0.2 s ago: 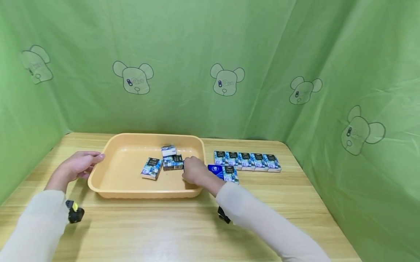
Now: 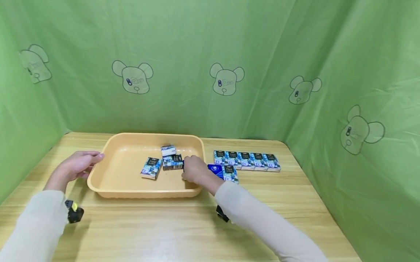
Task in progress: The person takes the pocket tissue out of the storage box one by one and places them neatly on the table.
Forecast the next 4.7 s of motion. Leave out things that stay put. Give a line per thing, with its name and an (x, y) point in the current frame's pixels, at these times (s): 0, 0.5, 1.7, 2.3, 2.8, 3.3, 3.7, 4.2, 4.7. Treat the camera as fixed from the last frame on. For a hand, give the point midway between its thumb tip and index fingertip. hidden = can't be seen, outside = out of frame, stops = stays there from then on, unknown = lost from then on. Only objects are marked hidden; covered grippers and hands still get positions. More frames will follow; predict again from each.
dark blue pocket tissue pack: (188, 165) (187, 165) (188, 166) (188, 164) (190, 160) (205, 153) (220, 157) (233, 161) (240, 165)
right hand: (196, 170) (196, 168) (198, 173) (196, 172) (198, 160) (214, 151) (228, 154) (241, 158) (247, 160)

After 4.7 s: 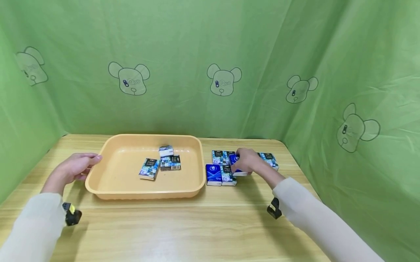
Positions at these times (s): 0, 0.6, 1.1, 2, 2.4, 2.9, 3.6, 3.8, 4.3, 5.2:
dark blue pocket tissue pack: (238, 164) (241, 169) (244, 172) stops
right hand: (245, 160) (247, 164) (250, 166) (248, 170) (248, 170) (250, 169) (251, 169) (251, 168) (244, 158) (220, 151)

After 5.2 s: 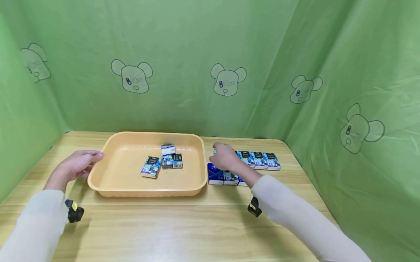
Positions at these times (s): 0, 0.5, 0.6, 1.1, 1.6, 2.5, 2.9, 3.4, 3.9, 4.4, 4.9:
light blue floral tissue pack: (173, 161) (173, 161) (173, 161) (173, 161) (172, 161) (180, 165) (182, 166) (183, 167) (181, 167) (181, 170) (183, 172)
right hand: (222, 151) (203, 154) (199, 156) (183, 160) (181, 164) (189, 171) (192, 173) (192, 167) (187, 165) (188, 168) (190, 173)

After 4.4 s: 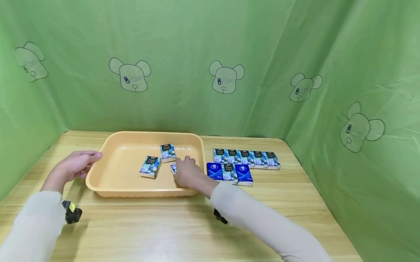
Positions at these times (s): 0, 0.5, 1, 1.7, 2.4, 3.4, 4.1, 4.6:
light blue floral tissue pack: (180, 170) (183, 172) (183, 173) (182, 173) (183, 161) (212, 152) (242, 158) (257, 167)
right hand: (187, 167) (189, 173) (191, 174) (192, 174) (194, 159) (221, 151) (251, 156) (264, 164)

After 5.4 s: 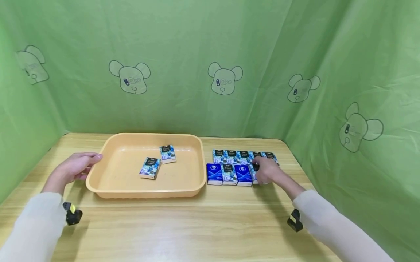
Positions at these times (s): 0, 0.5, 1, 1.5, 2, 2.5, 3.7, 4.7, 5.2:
right hand: (267, 170) (266, 170) (266, 171) (265, 172) (265, 172) (265, 171) (256, 163) (224, 154) (211, 149)

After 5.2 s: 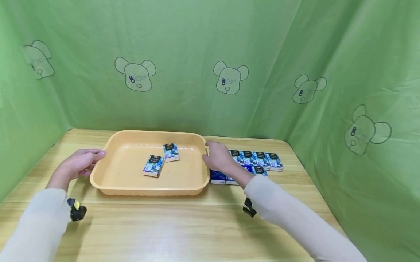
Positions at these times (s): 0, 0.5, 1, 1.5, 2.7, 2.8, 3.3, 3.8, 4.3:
light blue floral tissue pack: (154, 166) (154, 166) (154, 166) (154, 166) (153, 165) (153, 165) (158, 167) (171, 169) (183, 170)
right hand: (215, 149) (205, 150) (192, 156) (178, 163) (159, 167) (159, 168) (165, 169) (177, 170) (189, 171)

